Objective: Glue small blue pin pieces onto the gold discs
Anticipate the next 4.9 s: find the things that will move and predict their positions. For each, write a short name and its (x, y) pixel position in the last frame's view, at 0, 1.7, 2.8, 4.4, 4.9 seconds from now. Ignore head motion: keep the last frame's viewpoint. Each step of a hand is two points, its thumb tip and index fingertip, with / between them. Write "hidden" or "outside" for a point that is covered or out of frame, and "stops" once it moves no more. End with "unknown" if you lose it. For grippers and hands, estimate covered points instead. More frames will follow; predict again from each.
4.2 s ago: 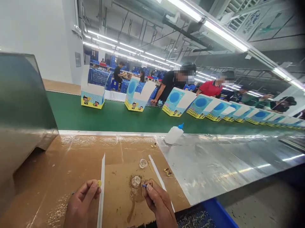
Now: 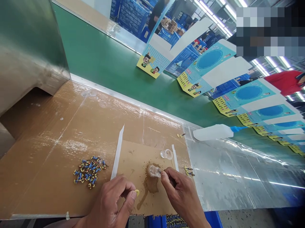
gold disc: (137, 193) (132, 208) (130, 205) (121, 218) (118, 216)
small blue pin piece: (160, 171) (139, 220) (133, 217) (126, 227) (123, 225)
left hand: (131, 190)/(132, 199) (130, 216)/(128, 214) (124, 210)/(127, 211) (112, 221)/(120, 227) (107, 220)/(116, 219)
right hand: (162, 170)/(174, 186) (147, 222)/outside (141, 220)/outside outside unknown

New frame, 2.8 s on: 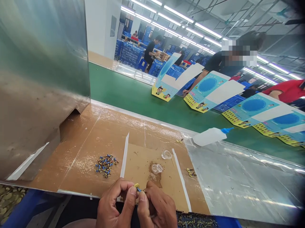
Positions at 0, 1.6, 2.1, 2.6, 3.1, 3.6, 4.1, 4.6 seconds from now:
gold disc: (137, 186) (131, 190) (128, 191) (128, 190) (127, 188) (128, 188) (133, 187) (132, 187)
small blue pin piece: (139, 190) (134, 194) (132, 194) (131, 195) (131, 191) (131, 192) (136, 188) (135, 187)
left hand: (132, 186)/(136, 193) (125, 193)/(130, 193) (121, 194)/(128, 192) (123, 194)/(126, 189) (120, 192)/(124, 188) (120, 192)/(126, 189) (128, 194)/(134, 188) (127, 189)/(132, 190)
right hand: (145, 190)/(146, 212) (139, 194)/(139, 208) unknown

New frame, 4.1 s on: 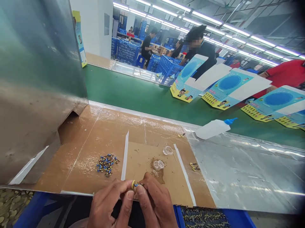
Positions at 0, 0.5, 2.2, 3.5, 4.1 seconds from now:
gold disc: (133, 184) (133, 185) (130, 206) (131, 181) (133, 181)
small blue pin piece: (136, 186) (136, 185) (133, 213) (136, 184) (137, 182)
left hand: (128, 191)/(135, 185) (127, 187)/(133, 188) (124, 206)/(130, 206) (130, 185)/(129, 195) (131, 182)/(129, 197)
right hand: (142, 187)/(140, 200) (139, 179)/(149, 196) (141, 204)/(133, 210) (140, 179)/(149, 197) (142, 178)/(151, 196)

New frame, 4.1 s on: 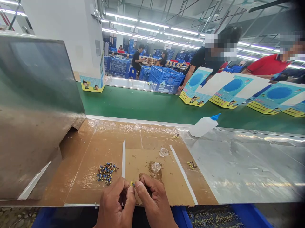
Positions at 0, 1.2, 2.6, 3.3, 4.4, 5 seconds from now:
gold disc: (132, 184) (130, 187) (130, 195) (129, 192) (129, 190) (130, 189)
small blue pin piece: (134, 184) (133, 188) (133, 197) (131, 193) stops
left hand: (129, 186)/(129, 201) (127, 189)/(130, 199) (128, 198)/(130, 208) (125, 196)/(130, 204) (123, 197)/(131, 202) (126, 198)/(134, 201)
right hand: (138, 179)/(147, 195) (137, 188)/(142, 204) (136, 199)/(134, 208) (135, 201)/(129, 199) (136, 194)/(129, 201) (136, 194)/(131, 204)

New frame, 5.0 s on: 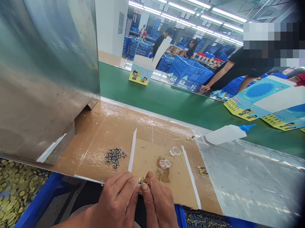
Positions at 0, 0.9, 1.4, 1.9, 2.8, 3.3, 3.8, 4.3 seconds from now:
gold disc: (140, 181) (144, 181) (141, 176) (139, 176) (140, 175) (138, 177) (139, 200) (138, 199)
small blue pin piece: (143, 184) (147, 181) (145, 177) (144, 177) (143, 180) (141, 184) (137, 197) (135, 195)
left hand: (135, 187)/(144, 193) (136, 181)/(139, 198) (140, 177)/(138, 194) (138, 174)/(136, 192) (133, 179)/(142, 180) (132, 177)/(137, 184) (139, 193)/(134, 201) (141, 191)/(133, 201)
right hand: (147, 187)/(139, 194) (152, 176)/(158, 197) (149, 170)/(154, 190) (147, 170)/(154, 191) (149, 185)/(142, 179) (145, 189)/(144, 183) (148, 198)/(148, 219) (144, 196)/(144, 216)

